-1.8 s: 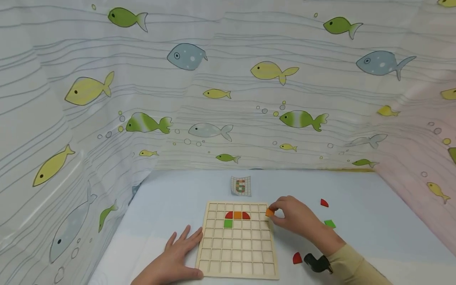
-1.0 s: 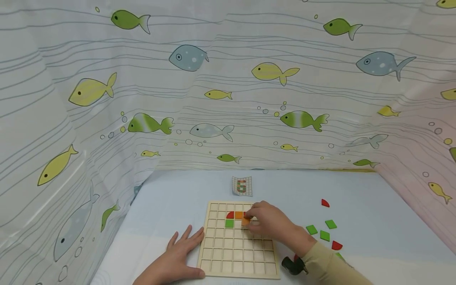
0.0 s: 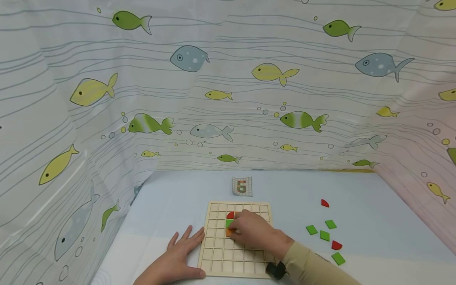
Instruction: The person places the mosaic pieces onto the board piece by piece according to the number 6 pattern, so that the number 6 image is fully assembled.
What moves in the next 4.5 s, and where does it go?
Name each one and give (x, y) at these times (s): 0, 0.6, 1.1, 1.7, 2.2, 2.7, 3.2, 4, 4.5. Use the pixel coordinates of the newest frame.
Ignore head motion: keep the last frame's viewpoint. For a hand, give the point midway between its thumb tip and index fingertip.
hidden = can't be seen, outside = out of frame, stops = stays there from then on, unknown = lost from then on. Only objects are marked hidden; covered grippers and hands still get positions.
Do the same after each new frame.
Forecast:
right hand: (226, 237) (225, 239) (237, 231) (258, 232) (277, 236) (292, 241) (305, 245) (330, 260) (331, 261)

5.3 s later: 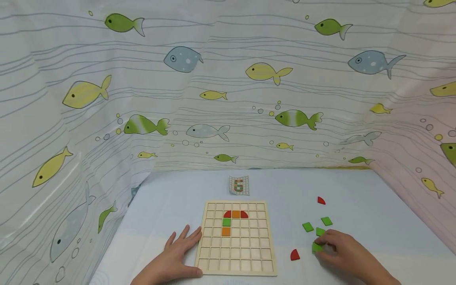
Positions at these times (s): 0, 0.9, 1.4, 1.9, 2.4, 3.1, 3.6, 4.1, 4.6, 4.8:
green square tile: (318, 247) (279, 229) (259, 225) (243, 226) (236, 233) stops
right hand: (312, 253) (274, 234) (255, 228) (238, 231) (231, 237) (231, 237) (244, 233) (258, 237) (274, 238) (284, 238)

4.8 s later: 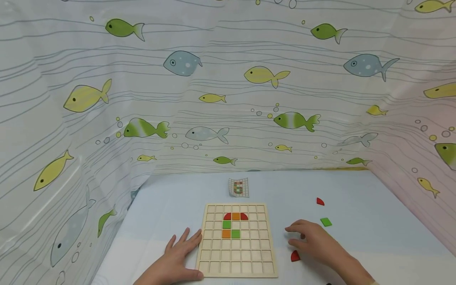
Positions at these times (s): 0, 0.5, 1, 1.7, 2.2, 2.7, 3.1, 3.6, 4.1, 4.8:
red quarter-circle tile: (332, 242) (332, 242) (332, 242) (332, 240) (335, 240) (336, 239) (328, 236) (308, 231) (284, 225) (258, 227)
right hand: (284, 239) (302, 239) (320, 241) (325, 246) (328, 244) (328, 244) (321, 240) (302, 235) (277, 229) (251, 231)

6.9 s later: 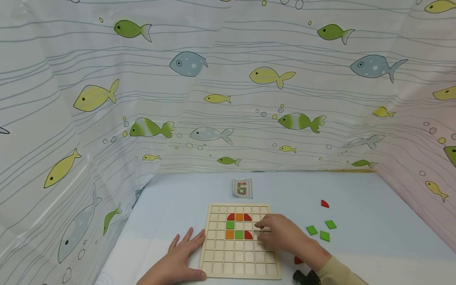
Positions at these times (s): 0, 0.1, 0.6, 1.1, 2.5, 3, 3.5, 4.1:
green square tile: (325, 235) (325, 235) hidden hidden (325, 236) (324, 236) (313, 236) (292, 237)
right hand: (253, 235) (257, 235) (281, 235) (301, 236) (322, 242) (321, 241) (310, 241) (289, 242)

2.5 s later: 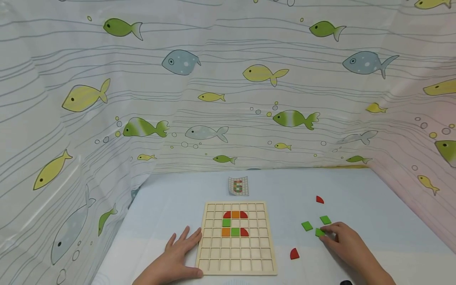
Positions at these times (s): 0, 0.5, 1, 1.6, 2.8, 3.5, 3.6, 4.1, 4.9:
green square tile: (320, 232) (319, 231) (307, 232) (287, 233) (256, 240) (245, 241) stops
right hand: (317, 238) (316, 237) (305, 237) (284, 238) (251, 244) (241, 247) (241, 247) (240, 248) (260, 238)

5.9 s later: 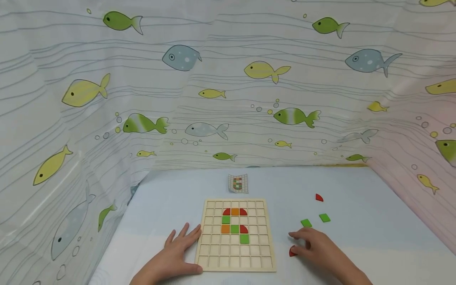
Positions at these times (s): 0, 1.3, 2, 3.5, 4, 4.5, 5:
red quarter-circle tile: (292, 253) (293, 250) (293, 248) (250, 248) (243, 249) stops
right hand: (286, 244) (286, 254) (286, 252) (243, 255) (237, 253) stops

